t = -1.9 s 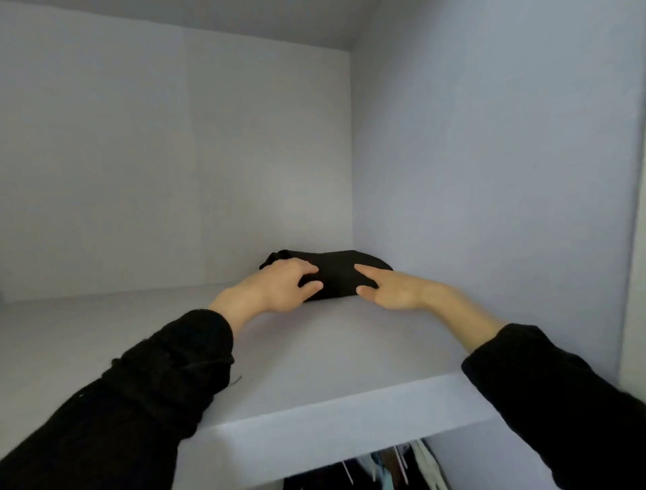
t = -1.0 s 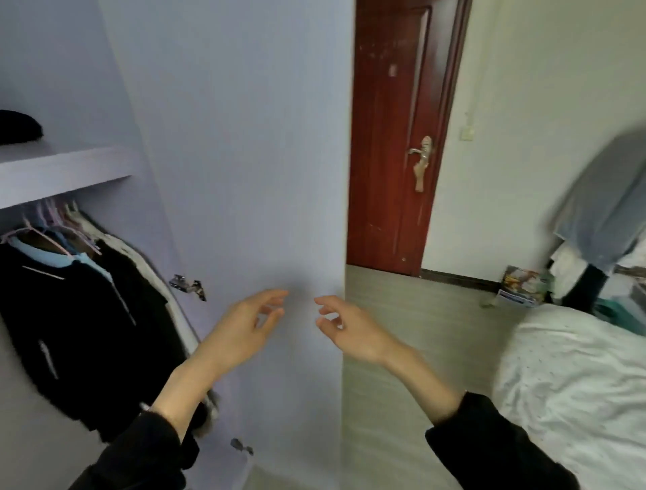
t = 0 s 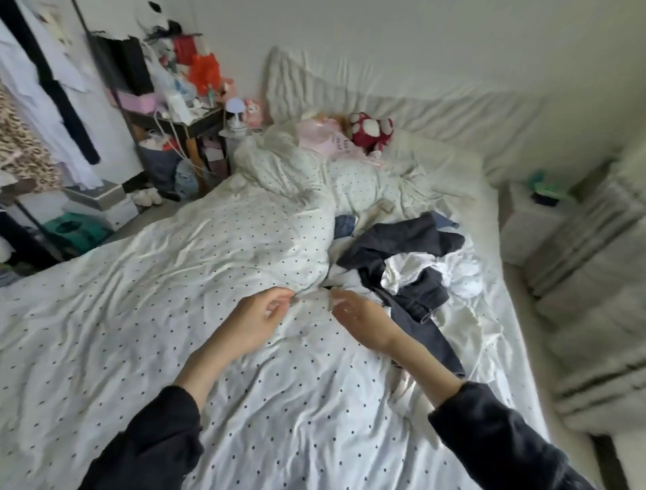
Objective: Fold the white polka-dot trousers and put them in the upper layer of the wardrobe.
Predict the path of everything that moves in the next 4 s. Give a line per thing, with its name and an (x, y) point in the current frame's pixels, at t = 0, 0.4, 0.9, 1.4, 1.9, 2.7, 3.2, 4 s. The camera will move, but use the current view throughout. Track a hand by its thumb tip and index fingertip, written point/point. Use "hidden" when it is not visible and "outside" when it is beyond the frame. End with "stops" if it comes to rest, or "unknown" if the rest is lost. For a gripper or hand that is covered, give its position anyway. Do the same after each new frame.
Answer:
white polka-dot trousers: (424, 269) (424, 269) (426, 243) (434, 247) (472, 285) (465, 365) (441, 370) (490, 398)
left hand: (287, 301)/(296, 291) (364, 294)/(370, 289) (389, 315)/(387, 298) (392, 293)/(386, 294) (440, 353)/(444, 347) (425, 400)/(425, 398) (411, 396)/(417, 384) (471, 424)/(456, 415)
right hand: (334, 309)/(331, 294) (411, 293)/(412, 288) (394, 283)/(404, 277) (416, 294)/(413, 301) (463, 333)/(458, 344) (467, 403)/(458, 404) (429, 349)/(434, 366) (481, 464)/outside

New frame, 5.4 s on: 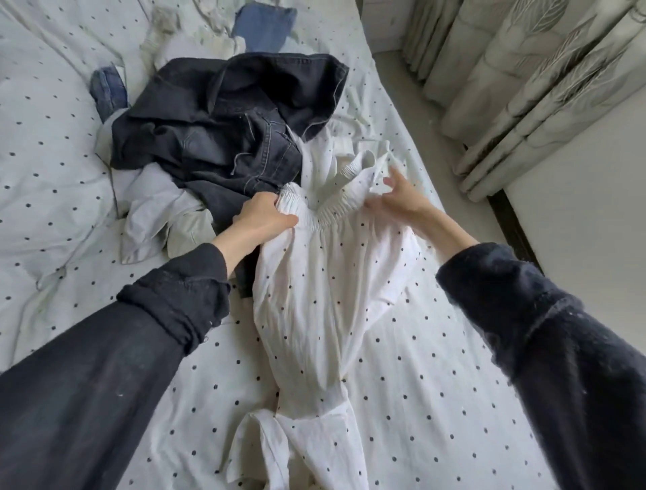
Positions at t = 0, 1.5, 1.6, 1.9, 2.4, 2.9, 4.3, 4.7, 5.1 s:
white polka-dot trousers: (321, 303) hidden hidden hidden hidden hidden outside outside (25, 256)

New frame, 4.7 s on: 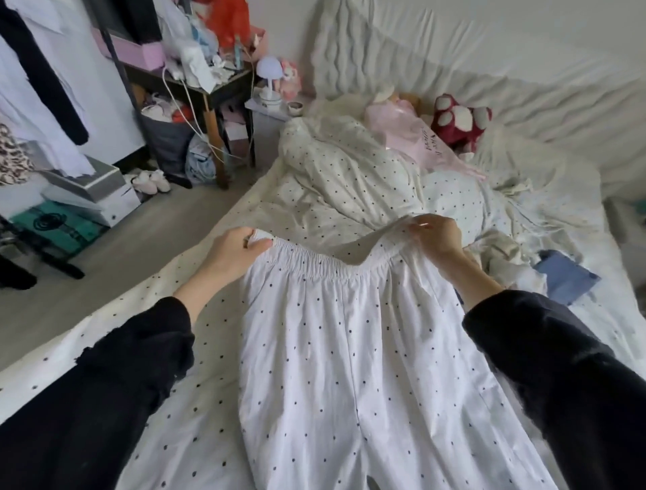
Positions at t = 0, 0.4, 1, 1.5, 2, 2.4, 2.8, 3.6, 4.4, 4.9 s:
white polka-dot trousers: (358, 384) (371, 381) (371, 381) (395, 413) outside (428, 487) outside outside outside outside
left hand: (270, 235)/(245, 246) (283, 294)/(263, 282) outside/(288, 470) outside outside outside outside unknown
right hand: (413, 223)/(409, 218) (383, 270)/(396, 250) outside outside outside outside outside outside outside outside

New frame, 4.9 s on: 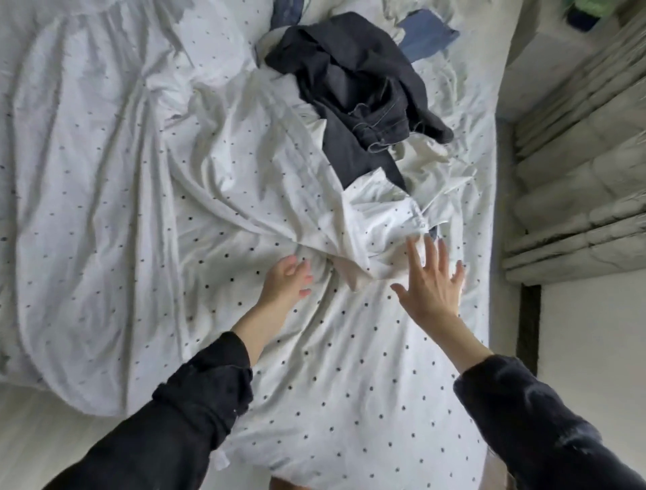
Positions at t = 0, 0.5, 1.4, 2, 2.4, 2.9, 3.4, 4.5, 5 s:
white polka-dot trousers: (172, 172) (196, 163) (204, 189) (197, 233) (221, 233) (217, 224) (217, 224) (199, 267) (226, 223)
left hand: (307, 260)/(303, 258) (328, 254)/(329, 253) (296, 360)/(289, 359) outside outside outside/(190, 470) (22, 386)/(26, 363) (108, 446)/(116, 453) (286, 350)/(289, 348)
right hand: (398, 281)/(413, 236) (394, 303)/(409, 323) (402, 348)/(412, 350) (470, 467)/(471, 469) (468, 469)/(470, 445) (299, 435)/(308, 391) (104, 420)/(120, 377) (136, 488)/(141, 488) (360, 450)/(353, 459)

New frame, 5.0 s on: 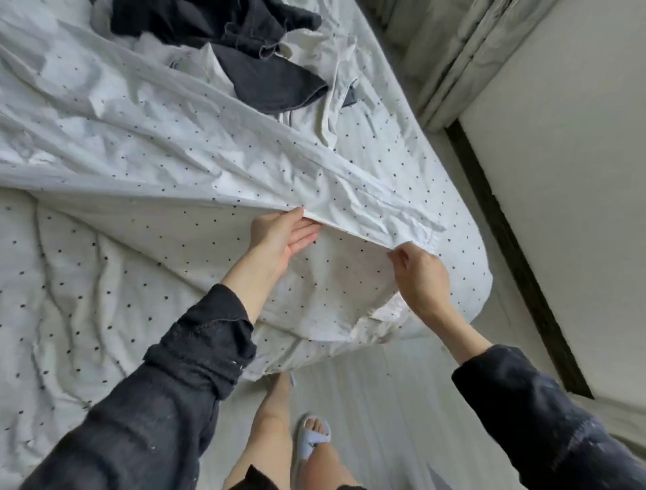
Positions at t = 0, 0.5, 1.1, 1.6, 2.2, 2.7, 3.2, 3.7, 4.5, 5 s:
white polka-dot trousers: (192, 182) (234, 191) (221, 175) (210, 164) (199, 154) (187, 153) (186, 163) (190, 158) (107, 135) (124, 143)
left hand: (305, 213)/(307, 217) (366, 175)/(364, 179) (353, 179)/(358, 177) (151, 152)/(157, 140) (30, 91)/(38, 52) (4, 71)/(22, 50) (39, 8)/(51, 3) outside outside outside
right hand: (396, 248)/(397, 260) (448, 208)/(443, 210) (409, 184)/(412, 171) (228, 172)/(231, 145) (142, 103)/(133, 86) (110, 108)/(111, 91) (152, 40)/(157, 48) (58, 46)/(72, 35) outside (9, 23)/(38, 32)

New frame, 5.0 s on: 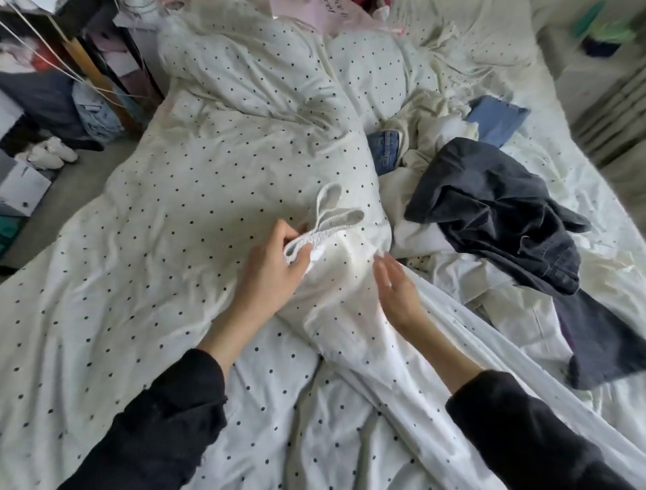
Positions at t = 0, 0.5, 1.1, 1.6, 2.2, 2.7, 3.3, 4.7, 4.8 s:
white polka-dot trousers: (389, 349) (444, 368) (429, 355) (540, 428) (521, 437) (494, 377) outside (575, 486) (574, 488)
left hand: (307, 243)/(294, 243) (337, 282)/(337, 271) (326, 296)/(324, 283) (475, 378)/(483, 359) (438, 369)/(405, 331) (450, 325)/(423, 321) outside/(533, 477) outside outside
right hand: (376, 260)/(376, 251) (376, 343)/(376, 320) (354, 352)/(358, 317) (511, 400)/(486, 380) (476, 469)/(493, 410) (433, 410)/(459, 350) outside outside/(625, 486) outside/(643, 487)

